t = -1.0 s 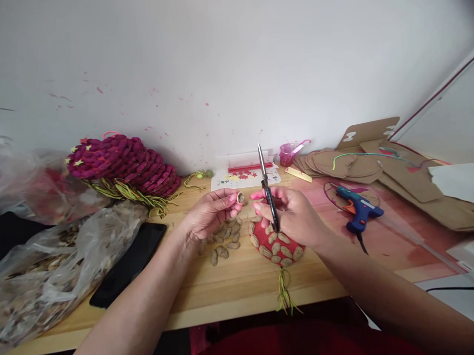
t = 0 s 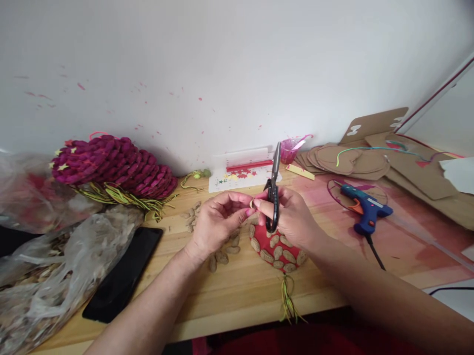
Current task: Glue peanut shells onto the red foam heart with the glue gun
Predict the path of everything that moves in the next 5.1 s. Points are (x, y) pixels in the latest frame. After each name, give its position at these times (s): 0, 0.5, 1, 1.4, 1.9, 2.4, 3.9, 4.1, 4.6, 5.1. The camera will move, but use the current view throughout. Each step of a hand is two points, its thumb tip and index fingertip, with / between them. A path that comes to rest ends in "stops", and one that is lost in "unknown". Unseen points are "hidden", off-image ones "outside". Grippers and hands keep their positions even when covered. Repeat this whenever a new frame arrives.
black-handled scissors: (273, 186) (264, 196) (257, 206) (263, 208) (265, 211) (267, 212) (272, 210) stops
small peanut shell piece: (253, 204) (243, 195) (235, 189) (240, 192) (244, 196) (244, 200) (245, 205) (245, 205) (245, 208) (244, 198)
left hand: (256, 212)/(253, 202) (243, 202)/(238, 193) (239, 194)/(230, 188) (240, 196)/(236, 189) (245, 202)/(239, 189) (246, 204)/(240, 188) (246, 209)/(246, 192) (246, 210)/(246, 192) (247, 211)/(245, 193) (246, 206)/(239, 185)
right hand: (250, 202)/(259, 200) (250, 207)/(261, 209) (250, 221)/(274, 224) (256, 223)/(278, 225) (261, 223)/(282, 225) (268, 223)/(285, 227) (276, 219)/(293, 221) (277, 220)/(293, 222) (278, 219)/(294, 223) (274, 218)/(289, 222)

